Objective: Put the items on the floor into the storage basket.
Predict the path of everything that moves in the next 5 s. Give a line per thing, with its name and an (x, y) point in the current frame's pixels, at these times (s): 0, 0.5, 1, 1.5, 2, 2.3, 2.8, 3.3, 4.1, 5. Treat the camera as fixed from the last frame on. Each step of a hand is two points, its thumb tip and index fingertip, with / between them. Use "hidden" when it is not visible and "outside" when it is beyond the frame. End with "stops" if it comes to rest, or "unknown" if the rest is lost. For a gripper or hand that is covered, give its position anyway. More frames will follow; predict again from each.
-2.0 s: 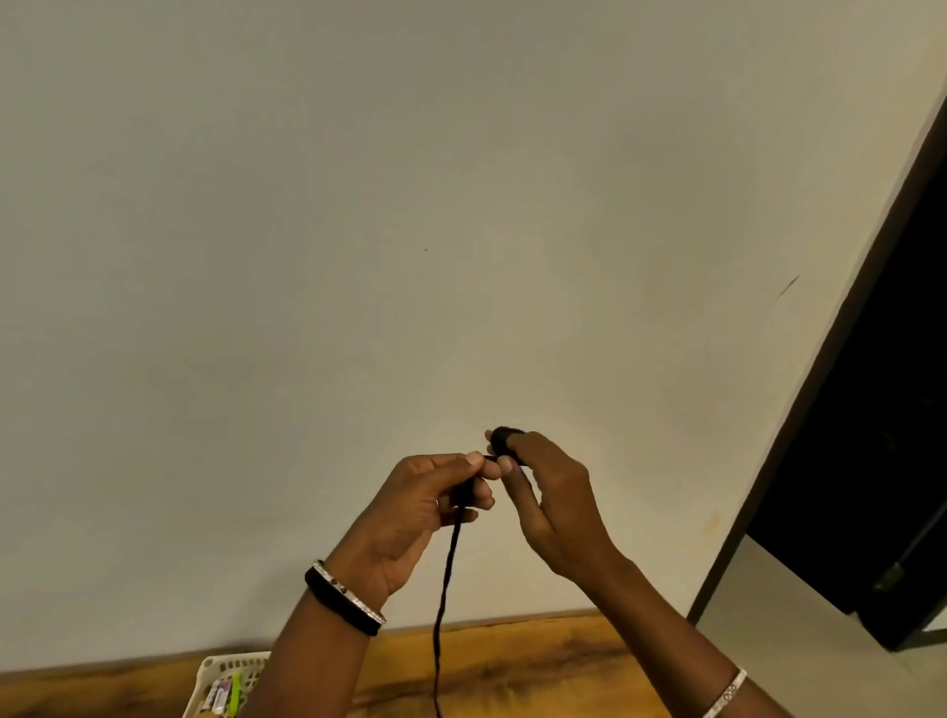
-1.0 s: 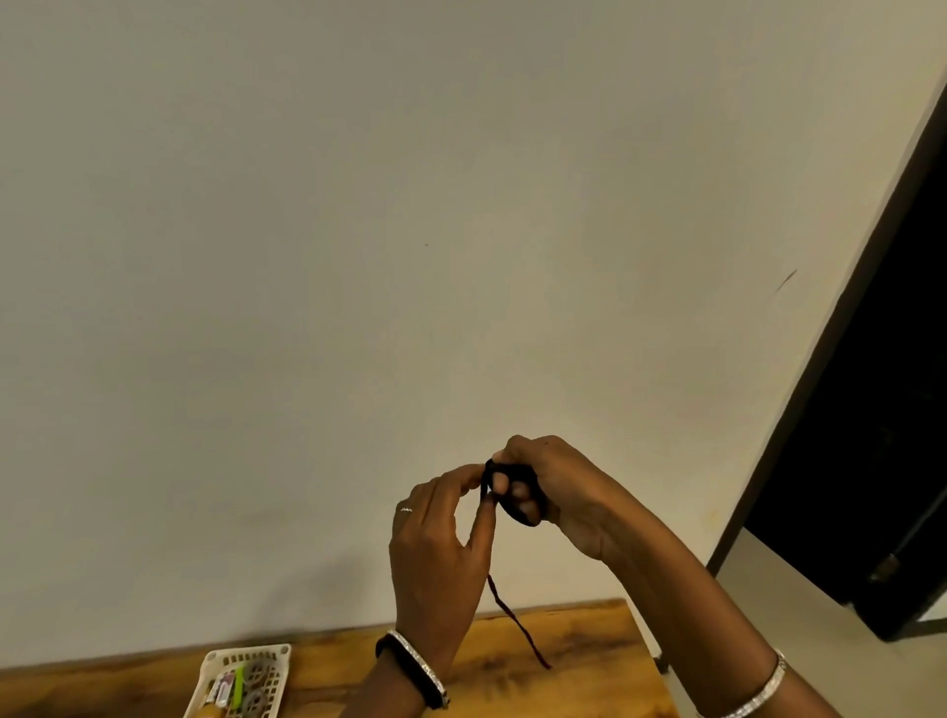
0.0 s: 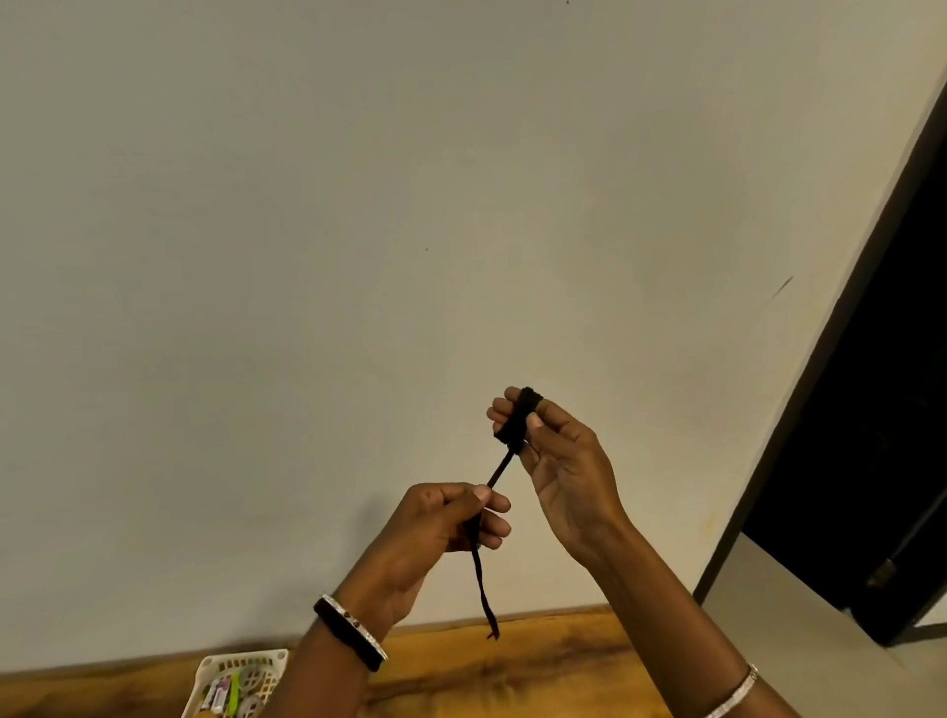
black shoelace: (515, 423) (472, 470) (496, 478) (502, 487) (499, 467) (506, 465) (515, 422) (486, 462) (526, 448) (492, 494)
left hand: (484, 488)/(507, 507) (435, 417)/(458, 439) (426, 500)/(406, 526) (493, 492)/(495, 465) (501, 479)/(483, 441) (479, 459)/(484, 449) (493, 475)/(508, 485) (453, 431)/(474, 453) (504, 530)/(508, 516) (446, 444)/(464, 462)
right hand: (529, 421)/(509, 395) (464, 479)/(457, 480) (496, 461)/(482, 487) (497, 453)/(483, 473) (505, 433)/(487, 445) (516, 433)/(505, 446) (518, 427)/(510, 391) (479, 476)/(470, 457) (541, 432)/(515, 428) (480, 499)/(474, 504)

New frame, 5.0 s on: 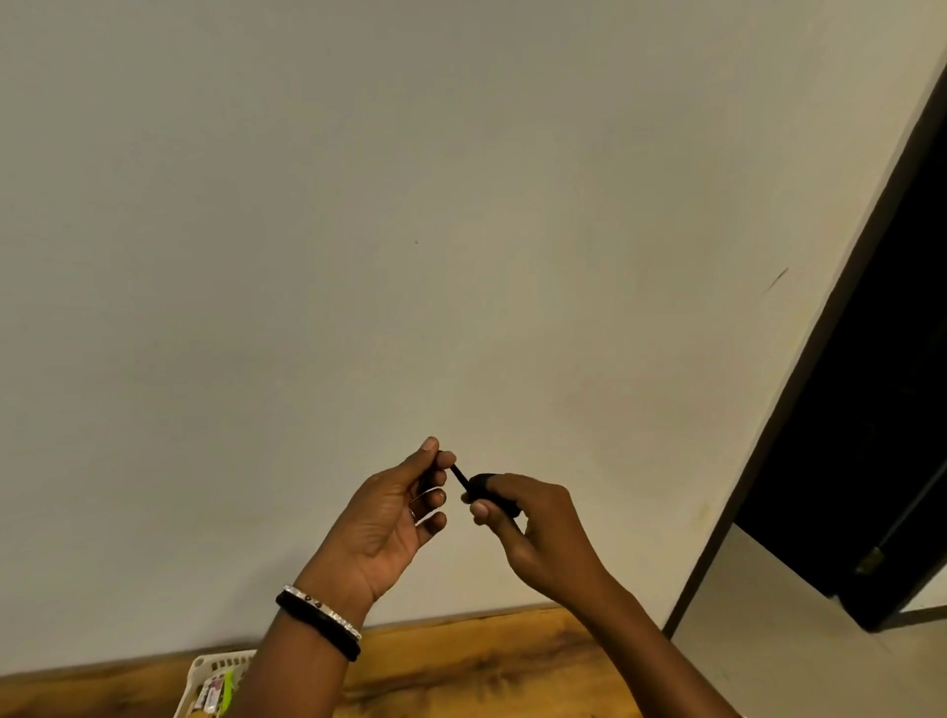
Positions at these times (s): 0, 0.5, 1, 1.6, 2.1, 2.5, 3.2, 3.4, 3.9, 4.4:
black shoelace: (487, 491) (488, 498) (510, 474) (540, 456) (427, 541) (246, 603) outside outside outside outside
left hand: (439, 441)/(457, 460) (467, 470)/(490, 496) (484, 475)/(495, 477) (514, 454)/(529, 473) (386, 554)/(405, 567) (220, 601)/(224, 631) outside outside outside outside
right hand: (474, 497)/(468, 502) (489, 477)/(464, 491) (518, 454)/(497, 462) (557, 435)/(536, 447) (441, 514)/(423, 529) (254, 573)/(228, 598) outside outside outside outside

